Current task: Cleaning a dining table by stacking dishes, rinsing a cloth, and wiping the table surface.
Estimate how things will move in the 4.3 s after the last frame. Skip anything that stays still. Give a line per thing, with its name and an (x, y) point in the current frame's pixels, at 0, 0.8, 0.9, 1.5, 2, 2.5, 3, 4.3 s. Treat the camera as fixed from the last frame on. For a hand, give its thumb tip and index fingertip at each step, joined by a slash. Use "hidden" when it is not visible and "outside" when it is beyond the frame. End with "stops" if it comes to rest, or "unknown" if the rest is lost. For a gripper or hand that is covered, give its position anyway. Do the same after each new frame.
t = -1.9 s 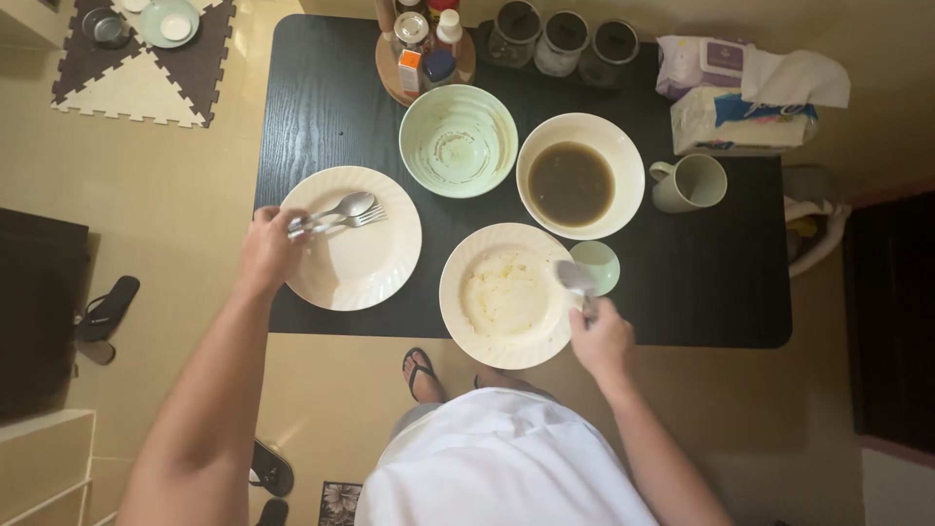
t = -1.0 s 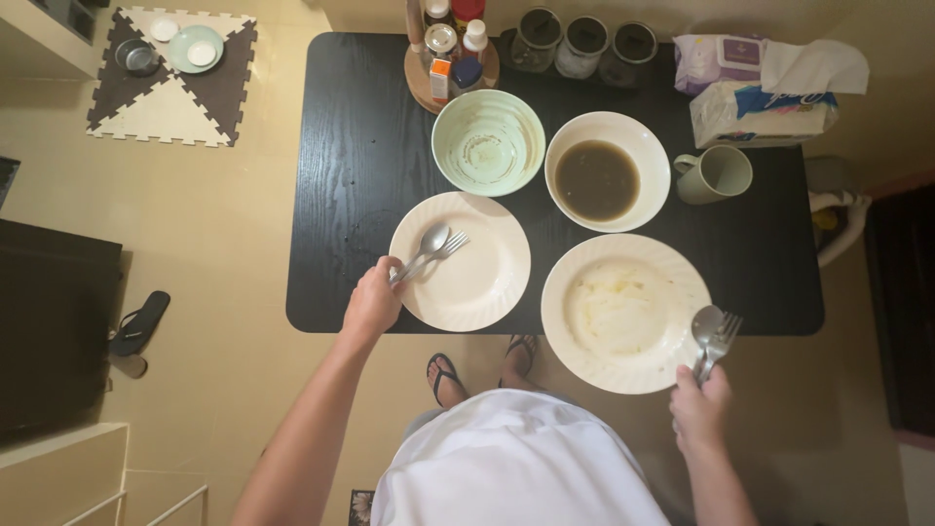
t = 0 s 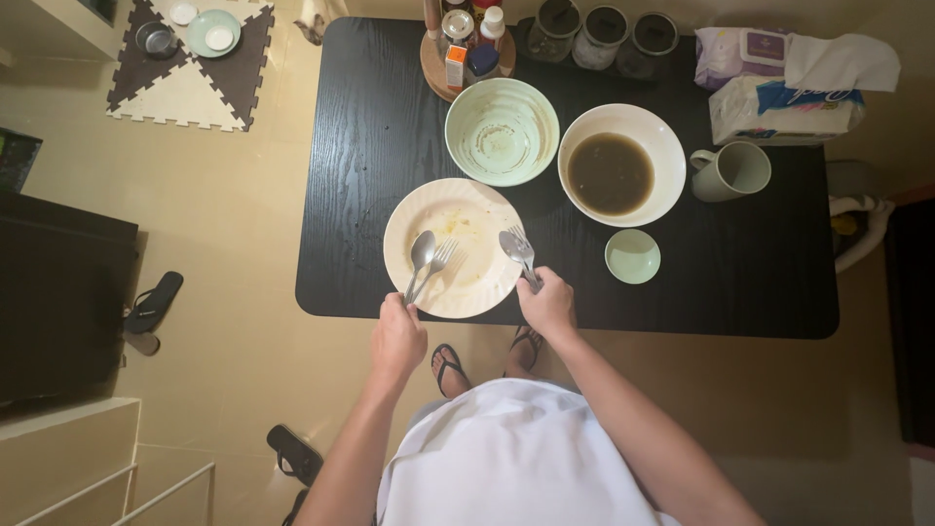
food-stained cream plate: (456, 247) (471, 245) (485, 248) (466, 230) stops
metal spoon and fork: (427, 267) (471, 249) (490, 248) (542, 251) stops
metal spoon and fork: (520, 257) (668, 273) (686, 272) (668, 261) (607, 253) (662, 237) (643, 228) (575, 210)
large pale green bowl: (501, 131) (501, 131) (501, 131) (501, 131) (501, 133) (475, 153) (490, 215) (536, 244)
small green dish: (633, 256) (633, 256) (633, 256) (634, 266) (577, 261) (559, 236) (559, 236) (549, 234)
left hand: (411, 304)/(402, 300) (437, 296)/(406, 277) (451, 298)/(419, 280) (482, 264)/(438, 245) (476, 158)/(469, 161) (450, 189)/(451, 189) (459, 242)/(457, 243) (506, 266)/(501, 261)
right hand: (519, 280)/(529, 282) (639, 284)/(641, 288) (660, 285)/(662, 293) (646, 282)/(646, 291) (597, 273)/(603, 283) (631, 243)/(632, 250) (622, 238)/(619, 244) (573, 230)/(589, 226)

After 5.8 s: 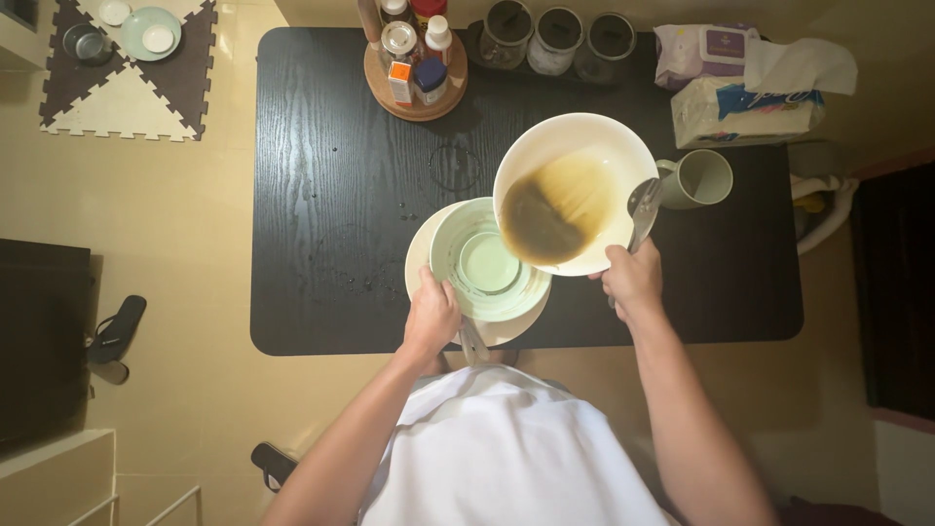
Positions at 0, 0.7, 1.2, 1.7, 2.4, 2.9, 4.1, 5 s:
metal spoon and fork: (472, 340) (472, 340) (472, 340) (472, 340) (472, 340) (472, 340) (472, 340) (385, 286)
metal spoon and fork: (641, 216) (626, 235) (594, 264) (615, 265) (612, 265) (564, 270) (549, 311) (541, 324)
large pale green bowl: (489, 260) (483, 258) (483, 262) (483, 262) (449, 246) (480, 266) (464, 283) (464, 283)
large white bowl: (576, 194) (568, 204) (545, 216) (567, 222) (562, 247) (549, 270) (543, 267) (530, 273)
small green dish: (488, 263) (487, 261) (485, 260) (485, 261) (446, 244) (479, 271) (459, 286) (459, 286)
left hand: (446, 280)/(437, 277) (448, 280)/(438, 271) (443, 277)/(438, 263) (444, 280)/(439, 268) (404, 278)/(404, 266) (436, 292)/(431, 280) (431, 340)/(423, 331) (393, 324)/(393, 341)
right hand: (611, 249)/(606, 233) (611, 254)/(613, 244) (600, 262)/(620, 223) (619, 264)/(644, 231) (585, 294)/(580, 288) (554, 298)/(555, 291) (544, 291)/(554, 257) (542, 289)/(555, 264)

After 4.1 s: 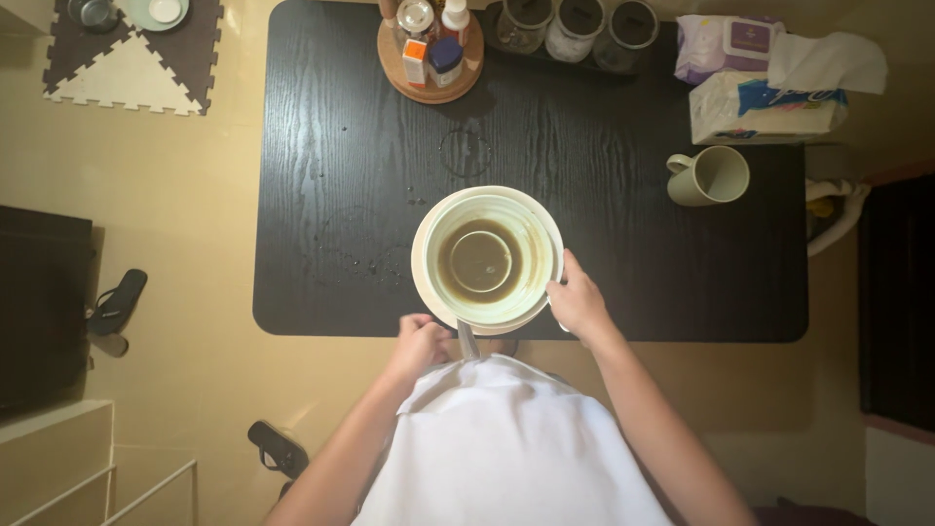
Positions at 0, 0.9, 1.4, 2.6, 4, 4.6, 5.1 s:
food-stained cream plate: (484, 330) (484, 330) (484, 330) (479, 331) (461, 340) stops
metal spoon and fork: (467, 340) (395, 266) (502, 255) (569, 294) stops
metal spoon and fork: (561, 300) (551, 313) hidden (558, 319) stops
pale green mug: (713, 177) (713, 177) (713, 177) (713, 177) (581, 221) (576, 212) (591, 217)
left hand: (434, 326)/(426, 316) (397, 307)/(396, 325) (517, 323)/(519, 341) (420, 300)/(409, 282) (397, 284)/(395, 273) (393, 288)/(402, 287) (391, 292)/(400, 290)
right hand: (550, 282)/(562, 248) (548, 279)/(563, 255) (505, 273)/(495, 283) (660, 203)/(727, 177) (557, 242)/(609, 191) (552, 241)/(594, 184) (569, 229)/(615, 192)

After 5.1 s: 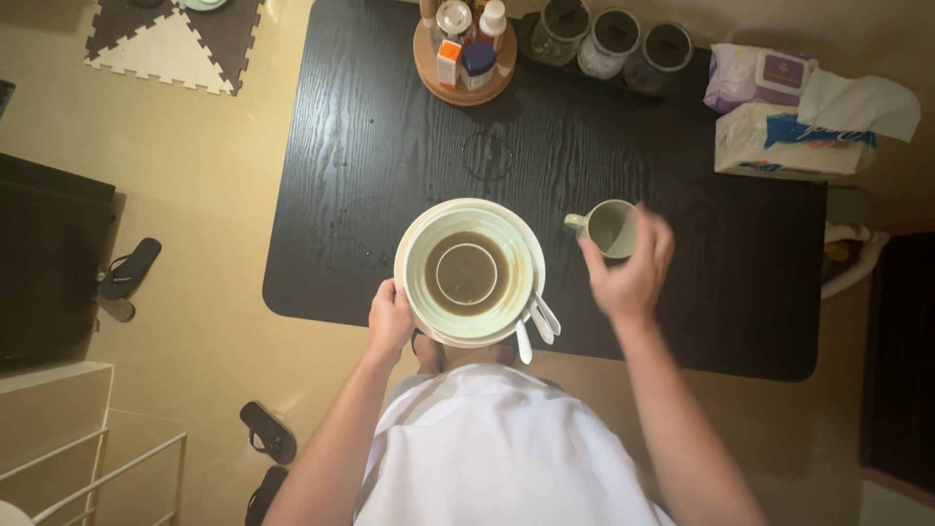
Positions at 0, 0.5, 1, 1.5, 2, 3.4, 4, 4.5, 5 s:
food-stained cream plate: (467, 342) (467, 342) (455, 346) (454, 352) (430, 372) outside outside outside outside
metal spoon and fork: (544, 317) (540, 316) (544, 314) (554, 316) (515, 310) (22, 159) outside outside outside
metal spoon and fork: (523, 339) (520, 339) (522, 341) (529, 346) (497, 348) (0, 197) outside outside outside
large pale green bowl: (469, 272) (471, 274) (458, 269) (454, 268) (383, 303) outside outside outside outside
large white bowl: (539, 267) (543, 270) (539, 264) (542, 263) (457, 284) outside outside outside outside
small green dish: (466, 273) (473, 275) (461, 267) (460, 270) (389, 305) outside outside outside outside
pale green mug: (609, 229) (614, 229) (614, 229) (614, 229) (576, 221) (42, 51) outside outside outside
left hand: (402, 284)/(410, 283) (400, 284)/(408, 282) (376, 285)/(411, 268) (367, 287)/(399, 266) (323, 329)/(356, 299) outside outside outside outside
right hand: (586, 240)/(636, 207) (520, 288)/(521, 266) (521, 282)/(516, 258) (590, 249)/(603, 231) (557, 252)/(589, 192) outside/(15, 3) outside outside outside

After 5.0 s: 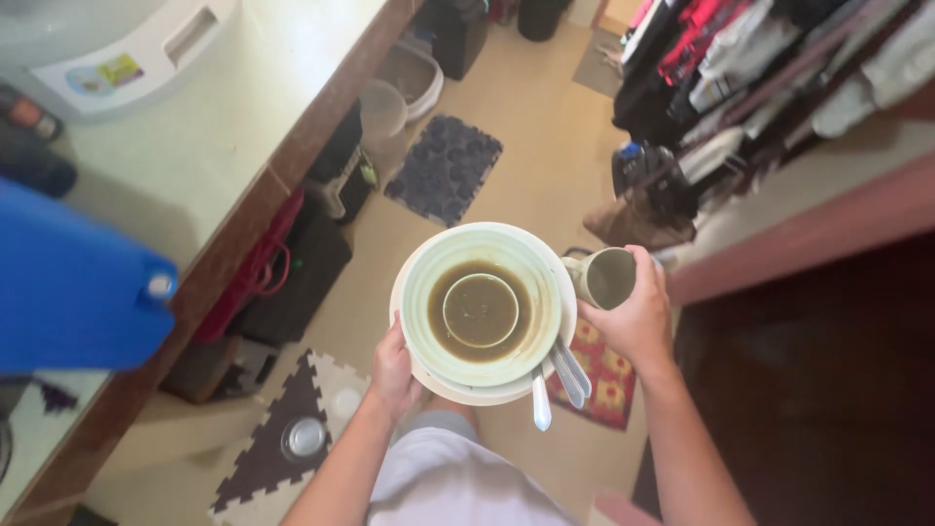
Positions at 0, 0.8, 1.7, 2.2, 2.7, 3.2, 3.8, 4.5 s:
food-stained cream plate: (476, 400) (442, 20) outside outside outside outside outside outside
metal spoon and fork: (570, 374) outside outside outside outside outside stops
metal spoon and fork: (541, 400) outside outside outside outside outside outside outside
large pale green bowl: (481, 308) outside outside outside outside outside outside outside
large white bowl: (568, 302) outside outside outside outside outside outside outside
small green dish: (481, 310) outside outside outside outside outside outside outside
pale green mug: (605, 279) outside outside outside stops
left hand: (401, 313)/(434, 300) outside outside outside outside outside outside outside
right hand: (575, 300)/(627, 245) outside outside outside outside outside outside outside

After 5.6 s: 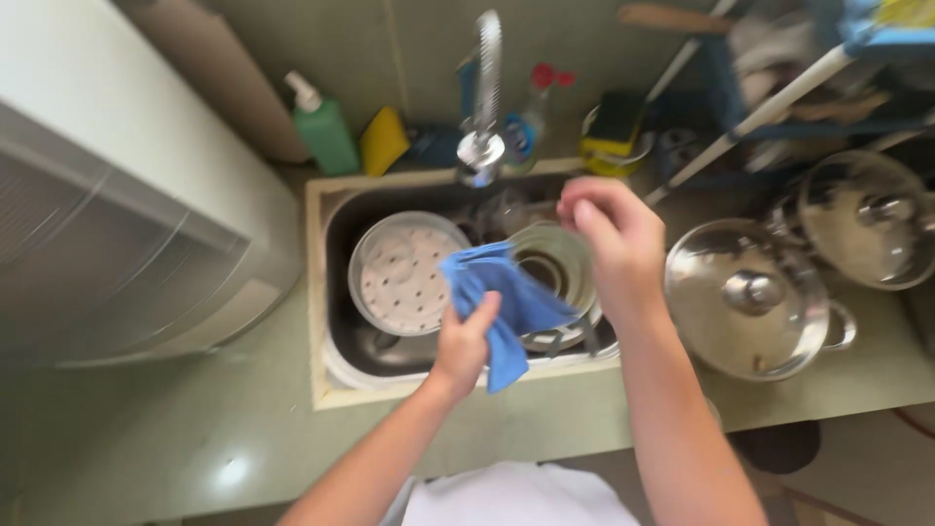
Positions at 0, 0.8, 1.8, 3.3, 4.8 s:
blue cloth: (500, 302) (474, 232) (448, 208) (469, 251) (481, 240)
left hand: (493, 295)/(499, 291) (473, 229)/(486, 226) (454, 189)/(446, 184) (450, 229)/(442, 219) (452, 209)/(474, 213)
right hand: (579, 210)/(569, 195) (484, 237)/(489, 222) (460, 245)/(464, 242) (490, 231)/(485, 234) (496, 159)/(494, 157)

